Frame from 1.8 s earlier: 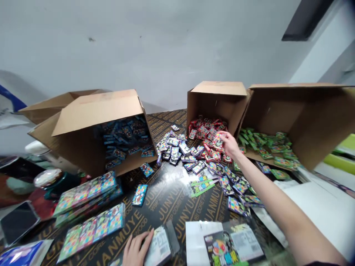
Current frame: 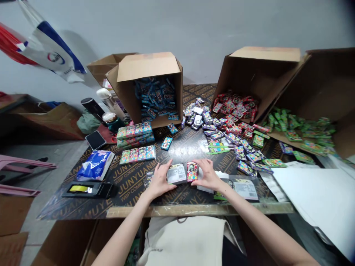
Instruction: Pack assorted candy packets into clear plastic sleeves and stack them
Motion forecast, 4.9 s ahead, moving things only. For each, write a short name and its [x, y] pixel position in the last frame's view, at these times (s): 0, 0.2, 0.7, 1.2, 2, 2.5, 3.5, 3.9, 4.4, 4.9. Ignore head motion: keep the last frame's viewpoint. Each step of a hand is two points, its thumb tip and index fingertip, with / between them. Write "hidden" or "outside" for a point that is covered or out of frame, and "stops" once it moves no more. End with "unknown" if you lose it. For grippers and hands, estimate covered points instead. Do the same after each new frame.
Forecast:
clear printed plastic sleeve: [171, 175] [174, 176] [172, 172] [170, 177] [158, 184] [169, 178] [177, 182] [181, 181] [183, 182] [188, 182]
green candy packet: [258, 140] [258, 140] [258, 140] [260, 138] [184, 172] [191, 172] hidden hidden hidden hidden
left hand: [175, 186]/[174, 160] [176, 186]/[175, 161] [175, 180]/[174, 161] [171, 185]/[169, 164] [185, 173]/[186, 179] [172, 190]/[171, 164] [169, 160]/[171, 161] [177, 163]/[176, 164] [180, 166]/[178, 162] [181, 167]/[180, 168]
right hand: [192, 185]/[192, 163] [192, 192]/[188, 162] [228, 150]/[237, 141] [255, 138]/[265, 134] [189, 184]/[191, 154] [193, 182]/[190, 163] [186, 155]/[187, 149] [190, 159]/[186, 159] [186, 164]/[186, 161] [194, 163]/[187, 163]

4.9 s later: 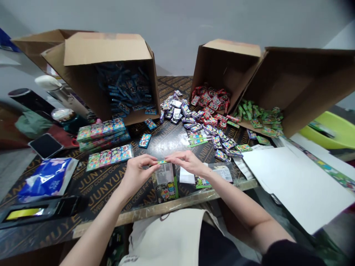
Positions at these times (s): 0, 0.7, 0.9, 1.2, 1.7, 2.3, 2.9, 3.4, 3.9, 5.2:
clear printed plastic sleeve: [166, 181] [165, 180] [163, 181] [161, 183] [162, 186] [150, 180] [147, 192] [147, 192] [149, 194] [155, 187]
white label sheet: [188, 175] [185, 168] [184, 168] [173, 149] [197, 152] [203, 153] [172, 165] [167, 167] [163, 161] [162, 161]
left hand: [159, 166]/[158, 167] [158, 168]/[162, 162] [157, 168]/[161, 162] [157, 168]/[161, 165] [158, 170]/[160, 170] [134, 169]/[133, 164] [168, 158]/[167, 159] [162, 159]/[158, 155] [158, 202]/[157, 183] [153, 171]/[154, 169]
right hand: [172, 160]/[166, 160] [196, 157]/[195, 160] [193, 157]/[192, 160] [188, 146]/[188, 147] [159, 164]/[163, 165] [199, 145]/[202, 143] [177, 159]/[174, 157] [180, 153]/[178, 151] [171, 169]/[168, 154] [154, 164]/[159, 164]

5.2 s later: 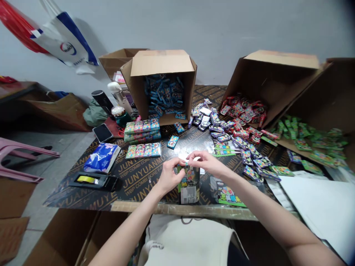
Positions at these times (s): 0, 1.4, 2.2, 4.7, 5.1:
clear printed plastic sleeve: [189, 185] [145, 150] [140, 147] stops
clear printed plastic sleeve: [223, 149] [221, 149] [185, 166] [150, 248] [232, 180]
left hand: [184, 170]/[186, 168] [154, 157]/[154, 147] [179, 169]/[191, 169] [165, 214]/[161, 211] [202, 173]/[198, 166]
right hand: [188, 163]/[191, 165] [229, 149]/[220, 142] [192, 155]/[195, 142] unknown

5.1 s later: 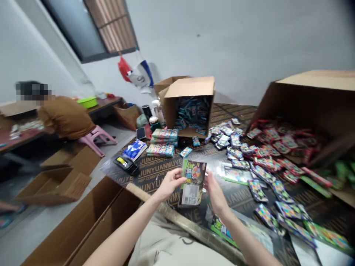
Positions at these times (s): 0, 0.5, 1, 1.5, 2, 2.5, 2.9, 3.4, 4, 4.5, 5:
clear printed plastic sleeve: [192, 184] [183, 192] [172, 187] [180, 183] [167, 169] [156, 164] [156, 164] [171, 174] [181, 176] [180, 182] [169, 182]
blue candy packet: [186, 152] [186, 152] [186, 152] [186, 152] [186, 152] [182, 162] [189, 182] [200, 183] hidden hidden hidden
purple candy packet: hidden [238, 163] [238, 163] [238, 163] [238, 163] [238, 163] [238, 163] [238, 163] [238, 163] [235, 164] [200, 188]
left hand: [188, 180]/[189, 174] [187, 176]/[190, 177] [188, 181]/[189, 181] [188, 185]/[190, 186] [158, 173]/[156, 172] [168, 163]/[167, 158] [183, 168]/[183, 174] [175, 190]/[181, 168] [181, 190]/[186, 167] [186, 193]/[190, 177] [203, 182]/[201, 185]
right hand: [203, 176]/[197, 170] [199, 178]/[199, 174] [198, 183]/[196, 180] [206, 192]/[201, 182] [186, 173]/[190, 166] [179, 153]/[177, 158] [183, 186]/[185, 165] [192, 192]/[197, 173] [199, 182]/[202, 169] [229, 165]/[237, 154] [196, 197]/[209, 172]

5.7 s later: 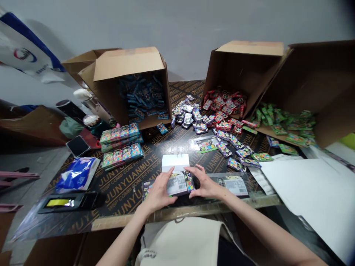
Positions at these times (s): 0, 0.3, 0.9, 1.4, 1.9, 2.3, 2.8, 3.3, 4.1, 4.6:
clear printed plastic sleeve: [171, 185] [174, 180] [173, 186] [160, 194] [167, 188] [174, 183] [181, 184] [175, 187] [152, 198] [152, 198]
red candy packet: [224, 126] [224, 126] [211, 132] [183, 177] [193, 174] [189, 179] hidden hidden hidden hidden
green candy packet: [288, 150] [288, 150] [288, 150] [288, 150] [288, 150] [288, 150] [288, 150] [271, 137] [186, 167] [182, 180]
left hand: [173, 196]/[172, 168] [175, 190]/[173, 164] [178, 182]/[176, 167] [178, 169]/[182, 176] [169, 198]/[168, 171] [171, 195]/[168, 169] [172, 192]/[173, 175] unknown
right hand: [189, 199]/[186, 169] [196, 171]/[194, 155] [210, 133]/[210, 134] [188, 188]/[185, 162] [195, 184]/[191, 167] [192, 197]/[190, 166] [254, 138]/[267, 131] [281, 138]/[285, 131] [190, 172]/[186, 156] [186, 192]/[182, 165]

